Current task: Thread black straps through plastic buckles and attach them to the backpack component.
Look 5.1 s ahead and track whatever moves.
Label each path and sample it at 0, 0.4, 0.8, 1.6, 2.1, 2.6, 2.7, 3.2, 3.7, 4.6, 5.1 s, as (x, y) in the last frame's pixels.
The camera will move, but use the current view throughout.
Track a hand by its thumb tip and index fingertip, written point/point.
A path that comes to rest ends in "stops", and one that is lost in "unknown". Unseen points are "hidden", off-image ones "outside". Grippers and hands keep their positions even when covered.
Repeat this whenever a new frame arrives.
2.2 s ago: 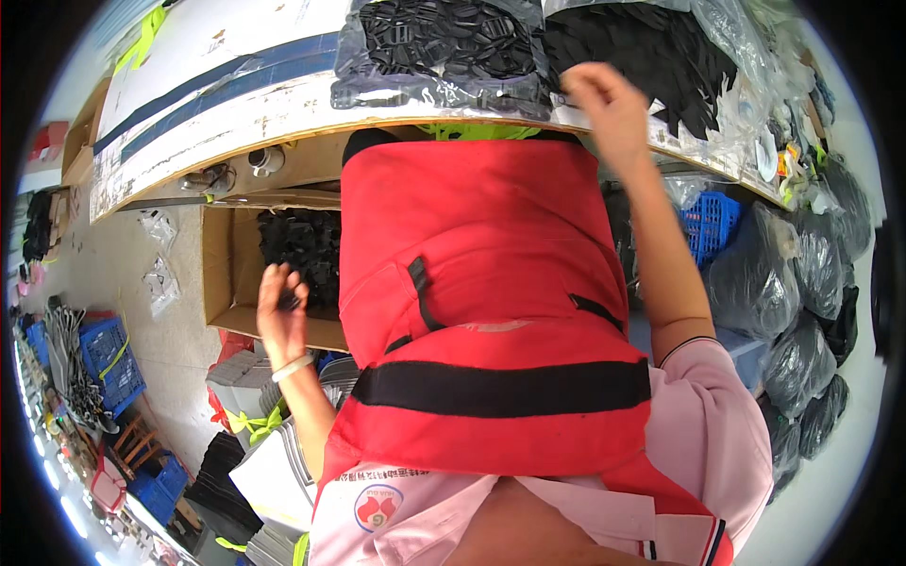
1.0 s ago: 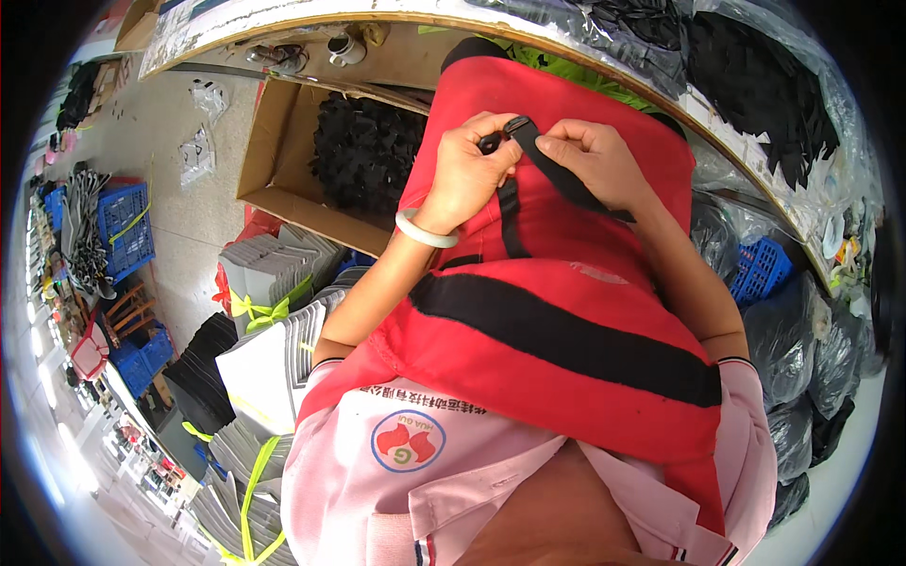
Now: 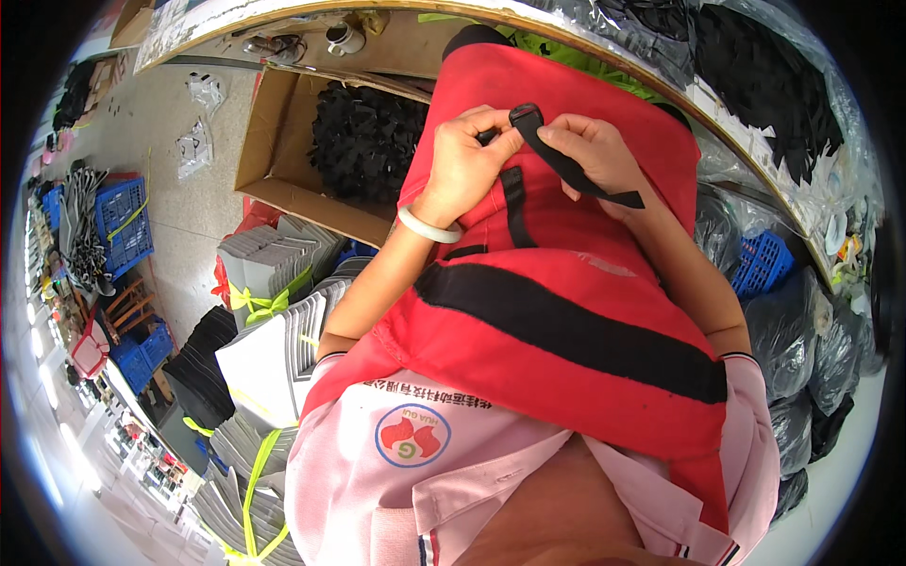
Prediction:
black webbing strap: (571, 171) (577, 166) (571, 158) (545, 143) (545, 150) (537, 158) (522, 145) hidden hidden hidden hidden
black plastic buckle: (524, 115) (529, 118) (536, 126) (532, 117) (549, 155) hidden hidden hidden hidden hidden hidden
black plastic buckle: (487, 136) (494, 141) (488, 146) (490, 132) (492, 159) (411, 157) (398, 157) (347, 161) (499, 117) (527, 114) (532, 115)
left hand: (524, 138)/(522, 128) (527, 140)/(525, 126) (522, 136)/(522, 120) (528, 124)/(533, 108) (535, 161)/(545, 147) (520, 171)/(533, 164) (495, 176)/(508, 170) (358, 162)/(352, 134) (493, 123)/(506, 100) (530, 136)/(533, 127) (529, 140)/(529, 128)
right hand: (544, 130)/(543, 146) (550, 120)/(542, 135) (549, 117)/(531, 122) (546, 126)/(554, 146) (562, 122)/(557, 134) (544, 125)/(549, 121) (536, 129)/(539, 123) (740, 72)/(741, 63) (724, 58)/(730, 54) (552, 135)/(551, 142) (557, 120)/(545, 126)

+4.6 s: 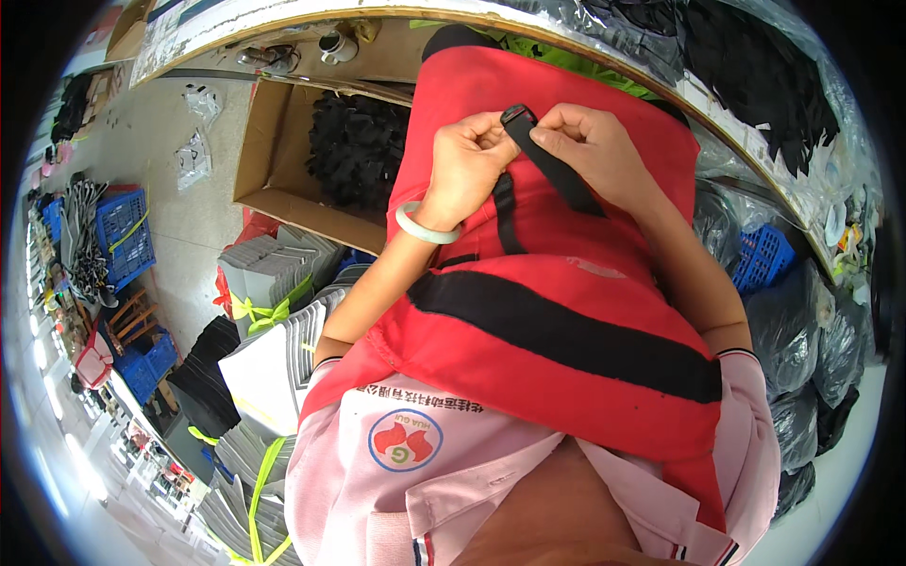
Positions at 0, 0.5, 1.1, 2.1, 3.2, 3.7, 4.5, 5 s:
black plastic buckle: (517, 117) (522, 118) (526, 118) (532, 151) hidden hidden hidden hidden
black webbing strap: (558, 170) (571, 161) (555, 105) (527, 149) hidden hidden hidden hidden
handful of black plastic buckles: hidden hidden hidden hidden hidden outside outside (548, 17)
left hand: (521, 140)/(523, 131) (520, 144)/(520, 132) (516, 116)/(526, 117) (515, 164)/(526, 150) outside outside outside outside
right hand: (541, 137)/(541, 145) (546, 122)/(535, 129) (564, 115)/(563, 122) (543, 122)/(543, 119) (521, 175)/(519, 171) (546, 141)/(539, 138) outside (598, 68)/(601, 50)

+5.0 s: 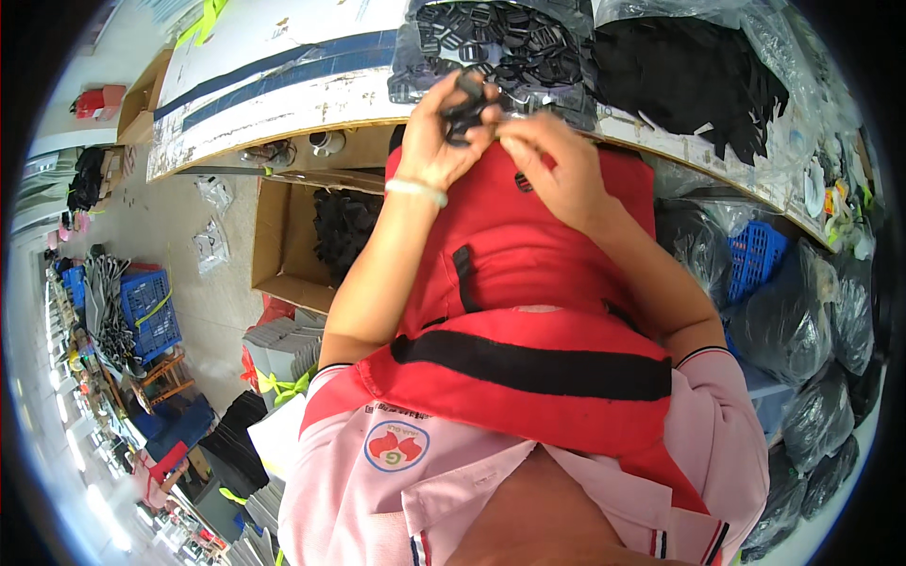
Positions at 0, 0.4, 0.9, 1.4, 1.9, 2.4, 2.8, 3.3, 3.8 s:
handful of black plastic buckles: (463, 109) (453, 213) (478, 229) (491, 239) (489, 220) (502, 236) (479, 209) (481, 221) (483, 220)
black plastic buckle: (524, 181) (522, 183) (526, 185) (520, 204) (513, 180) (517, 185) (509, 183) (517, 198) (497, 173)
black webbing strap: hidden hidden hidden hidden hidden (548, 235) (544, 222) (546, 226) (519, 180)
left hand: (449, 77)/(473, 82) (451, 178)/(463, 183) (485, 194)/(499, 194) (509, 203)/(520, 213) (496, 180)/(508, 190) (515, 199)/(524, 194) (511, 196)/(509, 183) (511, 209)/(514, 198) (493, 182)/(498, 184)
right hand: (510, 144)/(507, 127) (522, 184)/(537, 183) (540, 185)/(528, 179) (638, 144)/(636, 137) (725, 80)/(728, 75) (531, 192)/(532, 189) (530, 170)/(530, 169) (534, 187)/(518, 184) (532, 187)/(535, 195)

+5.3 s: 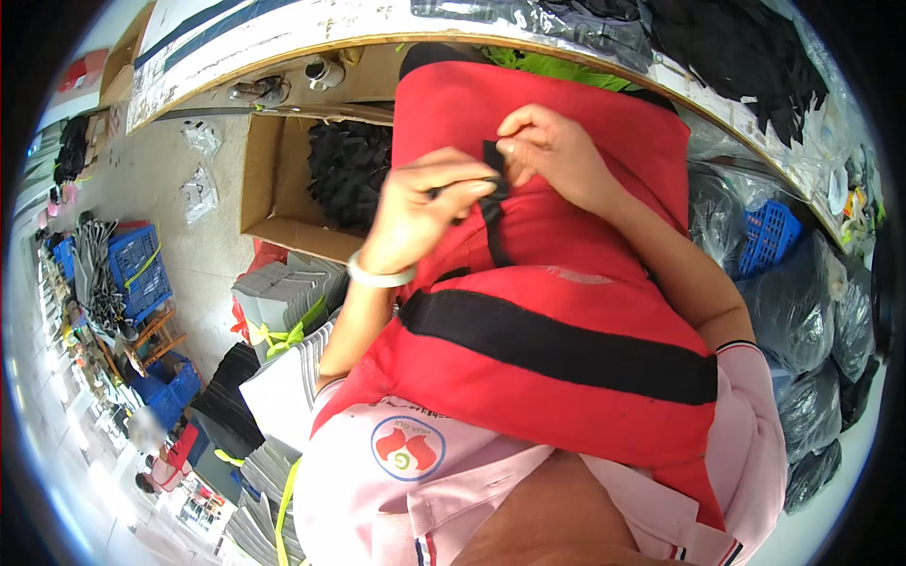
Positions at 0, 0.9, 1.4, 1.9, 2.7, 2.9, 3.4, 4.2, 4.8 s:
handful of black plastic buckles: (443, 198) (461, 185) (475, 179) (510, 164) (525, 164) (526, 188) (510, 177) (490, 138) (490, 143)
black plastic buckle: hidden (509, 144) (496, 141) (535, 126) (555, 123) (572, 159) (548, 145) (530, 106) (525, 109)
black webbing strap: hidden hidden hidden hidden (563, 95) (553, 122) (583, 111) (577, 165) (577, 153)
black webbing strap: hidden hidden hidden hidden hidden hidden (531, 116) (498, 95) (494, 98)
left hand: (474, 187)/(483, 176) (466, 136)/(485, 148) (487, 136)/(497, 151) (526, 129)/(538, 139) (552, 128)/(566, 126) (555, 155)/(571, 160) (541, 145)/(557, 151) (531, 126)/(533, 109) (524, 128)/(522, 109)
right hand: (512, 144)/(509, 140) (525, 143)/(515, 135) (710, 79)/(713, 73) (738, 51)/(741, 43) (568, 115)/(574, 115) (570, 128)/(579, 128) (594, 109)/(601, 109) (561, 124)/(555, 128) (565, 117)/(554, 118)

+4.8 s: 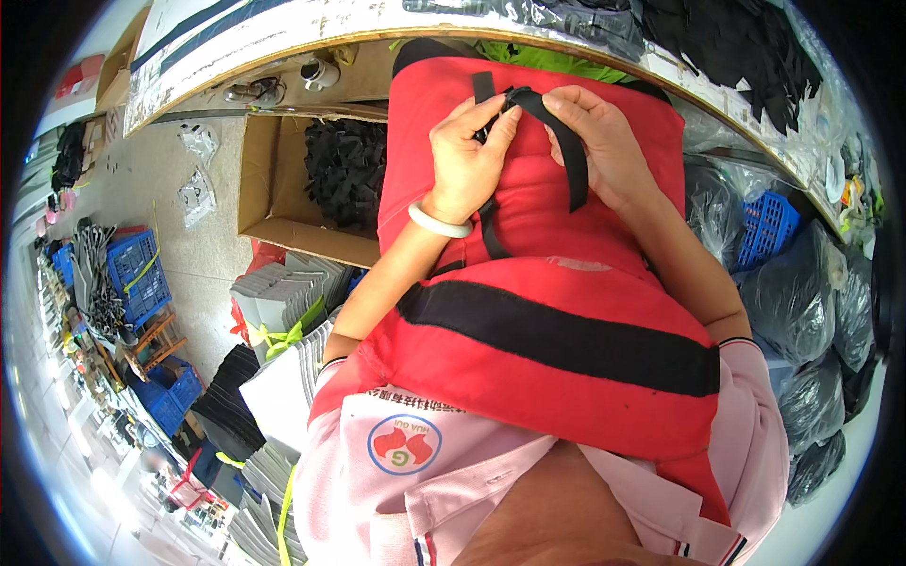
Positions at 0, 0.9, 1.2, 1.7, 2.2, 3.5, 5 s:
handful of black plastic buckles: (481, 134) (480, 128) hidden hidden hidden (461, 146) (470, 160)
black plastic buckle: (515, 99) (523, 103) (523, 109) (529, 151) (529, 162) hidden hidden
black webbing strap: (569, 141) (540, 135) (527, 133) (528, 169) (528, 145) hidden hidden
black webbing strap: (484, 89) (479, 88) (491, 88) (496, 107) (496, 121) (524, 140) (514, 161)
black plastic buckle: hidden hidden hidden hidden hidden (496, 130) (505, 113)
left hand: (515, 118)/(513, 99) (518, 111)/(519, 103) (517, 124)/(515, 106) (519, 163)/(521, 146) (514, 164)/(516, 153) (488, 138)/(497, 123) (484, 111)/(497, 119)
right hand: (556, 105)/(545, 107) (548, 123)/(551, 136) (548, 104)/(540, 119) (541, 132)/(533, 133) (544, 114)/(551, 108) (513, 134)/(503, 124) (518, 115)/(512, 107)

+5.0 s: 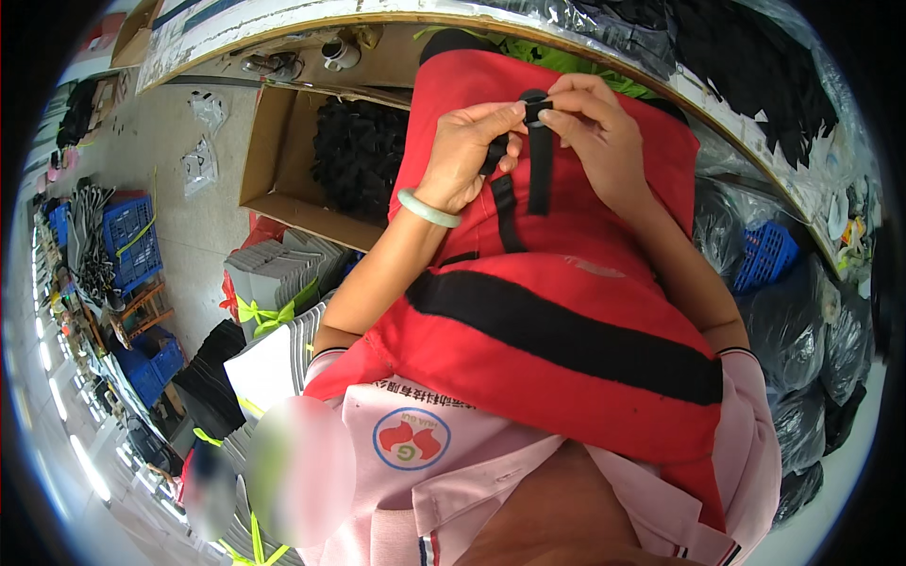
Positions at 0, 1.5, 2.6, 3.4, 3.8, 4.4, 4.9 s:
handful of black plastic buckles: (494, 153) (482, 156) (503, 165) (513, 154) (493, 153) (492, 133) (500, 123)
black plastic buckle: (535, 110) (541, 148) hidden hidden hidden hidden hidden
black plastic buckle: hidden hidden (523, 133) (517, 119) (514, 112) (534, 134) (524, 99)
black webbing strap: hidden hidden hidden (568, 144) (572, 140) (594, 130) (566, 154)
black webbing strap: hidden hidden hidden hidden (556, 134) (538, 154) (504, 86)
left hand: (514, 106)/(525, 116) (523, 151)/(533, 141) (522, 132)/(528, 121) (531, 109)/(541, 119) (505, 99)/(523, 120) (536, 132)/(530, 145) (542, 120)/(541, 107)
right hand: (548, 114)/(543, 106) (553, 122)/(553, 116) (721, 75)/(722, 72) (583, 110)/(577, 113) (575, 109)/(569, 120) (587, 100)/(576, 96) (553, 105)/(541, 115)

